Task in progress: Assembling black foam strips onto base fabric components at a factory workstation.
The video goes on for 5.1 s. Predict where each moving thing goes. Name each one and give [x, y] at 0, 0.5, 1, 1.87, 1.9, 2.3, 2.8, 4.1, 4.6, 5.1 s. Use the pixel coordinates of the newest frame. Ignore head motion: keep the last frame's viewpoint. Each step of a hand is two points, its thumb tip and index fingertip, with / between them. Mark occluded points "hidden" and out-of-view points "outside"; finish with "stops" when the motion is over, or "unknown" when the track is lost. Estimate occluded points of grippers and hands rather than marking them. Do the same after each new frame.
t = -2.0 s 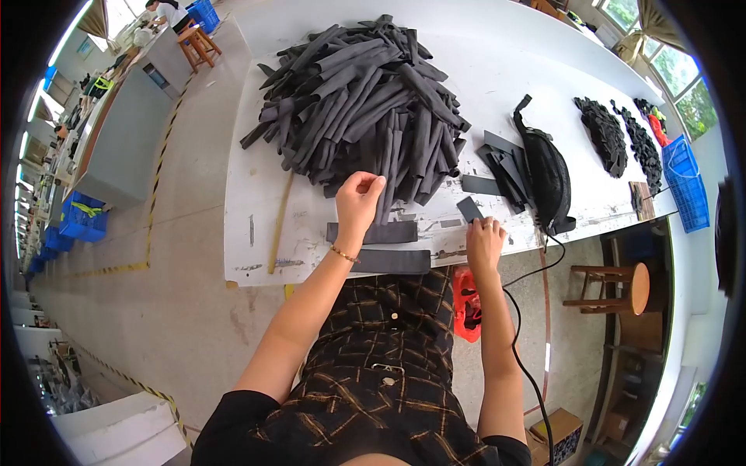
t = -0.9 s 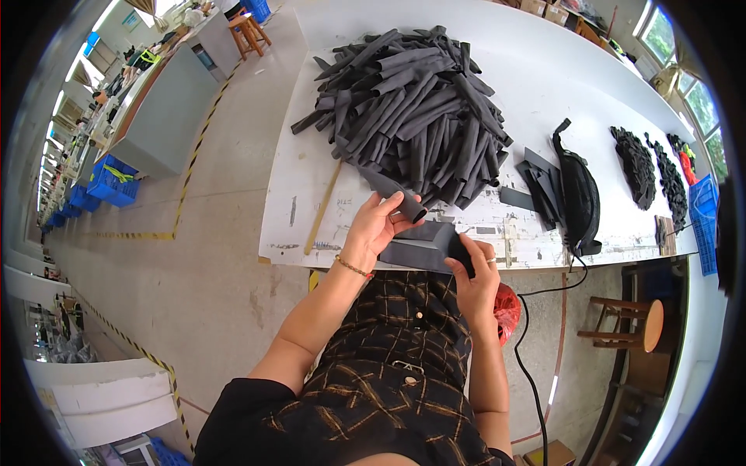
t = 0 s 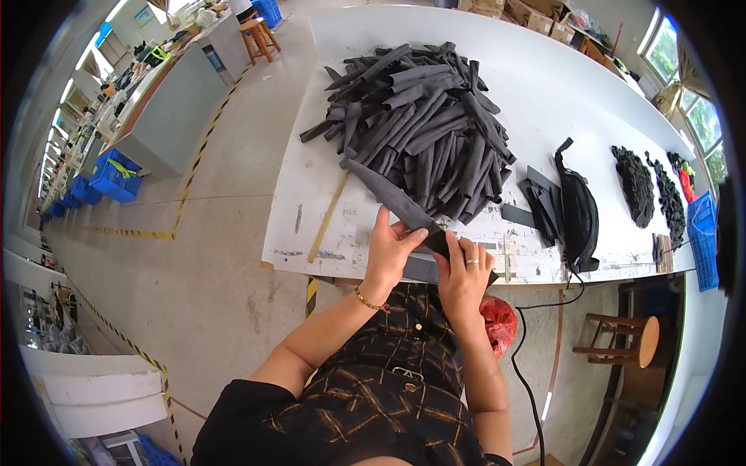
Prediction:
gray fabric sleeve: [390, 195] [392, 194] [370, 204] [389, 220] [389, 221] [386, 220] [384, 224] [420, 264] [425, 271] [425, 271]
black foam strip: [439, 242] [442, 242] [427, 261] hidden hidden hidden hidden hidden hidden hidden
black foam strip: [519, 216] [519, 216] [519, 216] [519, 216] [519, 216] [519, 216] [519, 216] [519, 216] [519, 216] [493, 231]
left hand: [424, 229]/[409, 203] [419, 221]/[409, 202] [411, 217]/[426, 208] [402, 212]/[419, 202] [403, 214]/[421, 205] [406, 224]/[425, 218] [407, 228]/[428, 223] [391, 240]/[391, 245] [405, 218]/[401, 217] [449, 185]/[444, 186]
right hand: [441, 256]/[450, 233] [450, 254]/[451, 239] [429, 277]/[439, 254] [437, 274]/[441, 269] [438, 275]/[442, 270] [435, 272]/[438, 268] [432, 269]/[434, 266] [465, 259]/[466, 260] [491, 250]/[495, 250] [499, 246]/[499, 237]

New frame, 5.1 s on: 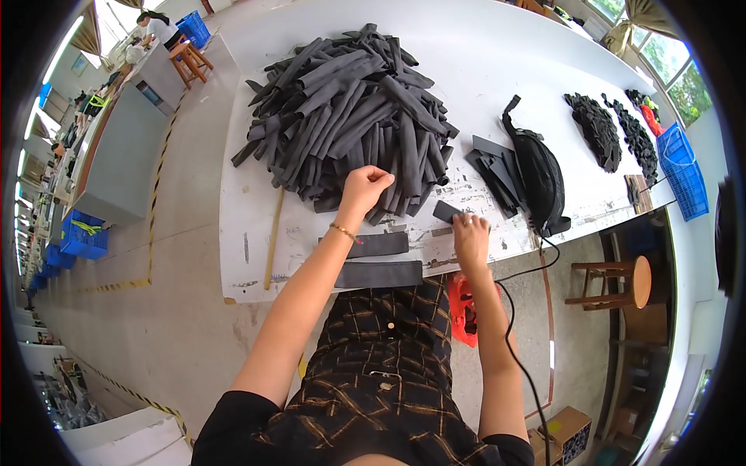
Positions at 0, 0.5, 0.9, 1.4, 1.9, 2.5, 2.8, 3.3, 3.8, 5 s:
gray fabric sleeve: [382, 192] [366, 210] [336, 214] [339, 215] [316, 214] [313, 224] [323, 222] [328, 237] [334, 230] [350, 238]
black foam strip: [449, 213] [470, 250] [405, 278] [369, 267] [357, 282] [348, 287] hidden hidden hidden hidden
left hand: [390, 177]/[386, 179] [373, 217]/[378, 207] [345, 207]/[357, 207] [353, 212]/[361, 209] [366, 224]/[364, 203] [349, 220]/[366, 213] [371, 228]/[388, 221] [359, 233]/[379, 228] [337, 220]/[359, 210] [304, 222]/[314, 213]
right hand: [459, 227]/[458, 218] [486, 247]/[489, 238] [414, 269]/[427, 249] [402, 252]/[398, 237] [381, 258]/[393, 225] [387, 265]/[387, 253] [387, 264]/[389, 250] [391, 266]/[393, 266] [392, 267]/[395, 268] [412, 254]/[421, 253]

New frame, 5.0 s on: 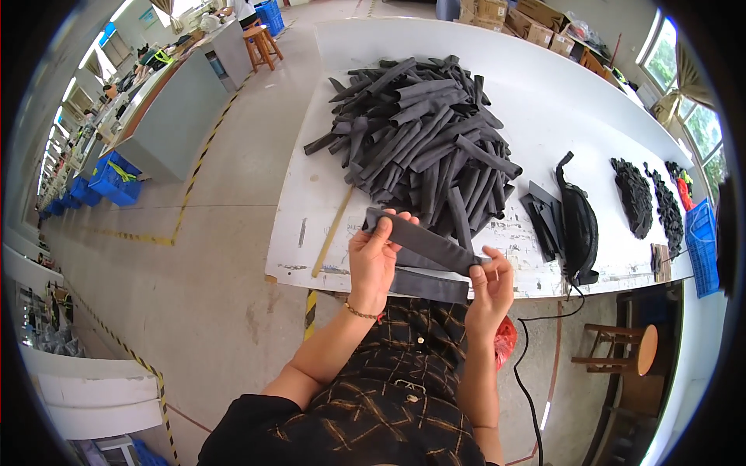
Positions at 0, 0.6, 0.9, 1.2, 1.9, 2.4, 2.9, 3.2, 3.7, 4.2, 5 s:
gray fabric sleeve: [424, 242] [424, 242] [428, 248] [430, 286] stops
gray fabric sleeve: [459, 218] [459, 218] [459, 218] [459, 218] [462, 222] [438, 217] [432, 220] [426, 217] [416, 216] [411, 221] [390, 204]
black foam strip: hidden hidden hidden hidden hidden [530, 202] [508, 214] [518, 201] [527, 229] [457, 257] [444, 262]
pile of black foam strips: [543, 221] [543, 221] [543, 221] [543, 221] [544, 212] [534, 224] [526, 248] stops
left hand: [384, 219]/[393, 213] [387, 219]/[392, 214] [399, 232]/[404, 225] [392, 278]/[389, 275] [464, 232]/[445, 238] [415, 226]/[419, 219] [411, 226]/[418, 224] [414, 230]/[418, 221] [412, 225]/[414, 215] [412, 223]/[415, 217] [440, 230]/[444, 221]
right hand: [472, 269]/[480, 269] [461, 261]/[462, 260] [466, 265]/[469, 272] [466, 294]/[470, 303] [543, 238]/[553, 233] [520, 243]/[538, 228] [514, 222]/[521, 211] [524, 210]/[524, 206] [531, 231]/[536, 221] [462, 270]/[468, 251] [439, 269]/[456, 246]

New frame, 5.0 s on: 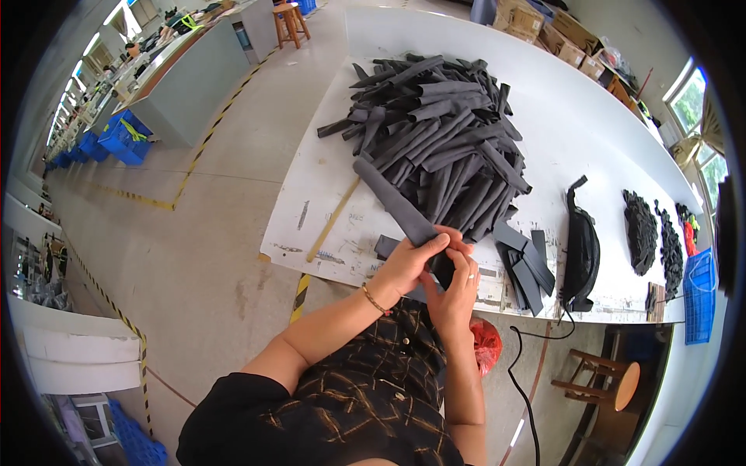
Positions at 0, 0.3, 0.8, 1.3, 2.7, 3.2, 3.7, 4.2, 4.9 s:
gray fabric sleeve: [395, 202] [397, 226] [393, 221] [382, 212] [396, 234] [390, 230] [409, 254] [419, 291] [420, 292]
black foam strip: [442, 268] [439, 269] [430, 256] [429, 266] hidden hidden hidden hidden hidden
left hand: [442, 235]/[448, 226] [438, 237]/[451, 241] [431, 230]/[442, 237] [424, 223]/[439, 230] [428, 242]/[444, 239] [408, 223]/[432, 218] [378, 230]/[388, 222] [390, 277]/[387, 272] [440, 187]/[428, 189]
right hand: [435, 274]/[456, 254] [435, 276]/[447, 263] [432, 269]/[436, 262] [429, 276]/[438, 259] [443, 284]/[445, 284] [438, 267]/[444, 271] [448, 279]/[456, 275] [455, 301]/[457, 304] [518, 285]/[521, 279]

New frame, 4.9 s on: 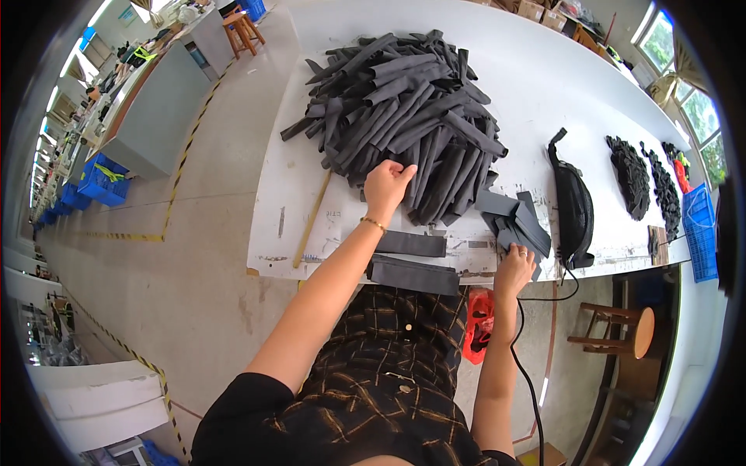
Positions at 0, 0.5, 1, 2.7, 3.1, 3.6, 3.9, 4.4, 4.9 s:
gray fabric sleeve: [411, 175] [410, 183] [369, 189] [383, 202] [365, 200] [365, 205] [373, 221] stops
black foam strip: [506, 239] [485, 245] [441, 252] [433, 236] [427, 266] hidden hidden hidden hidden
left hand: [412, 166]/[400, 171] [401, 184]/[413, 184] [378, 191]/[385, 190] [401, 212]/[404, 202] [396, 206]/[411, 202] [410, 224]/[426, 221] [389, 210]/[410, 203] [392, 220]/[417, 216] [375, 208]/[408, 198]
right hand: [511, 252]/[513, 245] [490, 245]/[497, 226] [432, 268]/[451, 238] [434, 244]/[438, 229] [421, 268]/[430, 249] [419, 255]/[420, 251] [433, 262]/[435, 259] [432, 262]/[434, 259] [434, 247]/[445, 250]

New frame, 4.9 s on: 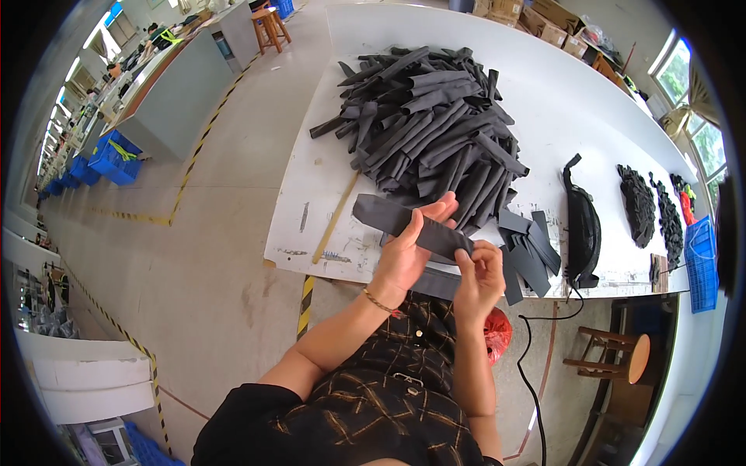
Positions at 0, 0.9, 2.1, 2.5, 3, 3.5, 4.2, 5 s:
gray fabric sleeve: [408, 226] [434, 238] [424, 248] [434, 251] stops
gray fabric sleeve: hidden hidden hidden [448, 182] [455, 197] [430, 195] [427, 199] [400, 199]
black foam strip: [512, 280] [512, 280] [512, 280] [512, 280] [520, 261] [507, 251] [518, 252] [443, 267]
left hand: [413, 210]/[443, 204] [400, 216]/[409, 214] [385, 226]/[378, 224] [429, 192]/[426, 192] [449, 197]/[451, 200] [430, 190]/[433, 188] [433, 198]/[438, 201] [444, 215]/[457, 218]
right hand: [461, 253]/[471, 257] [483, 254]/[479, 258] [459, 257]/[471, 252] [479, 255]/[493, 254] [505, 272]/[506, 271] [474, 262]/[492, 253] [478, 254]/[480, 238] [454, 274]/[461, 261]

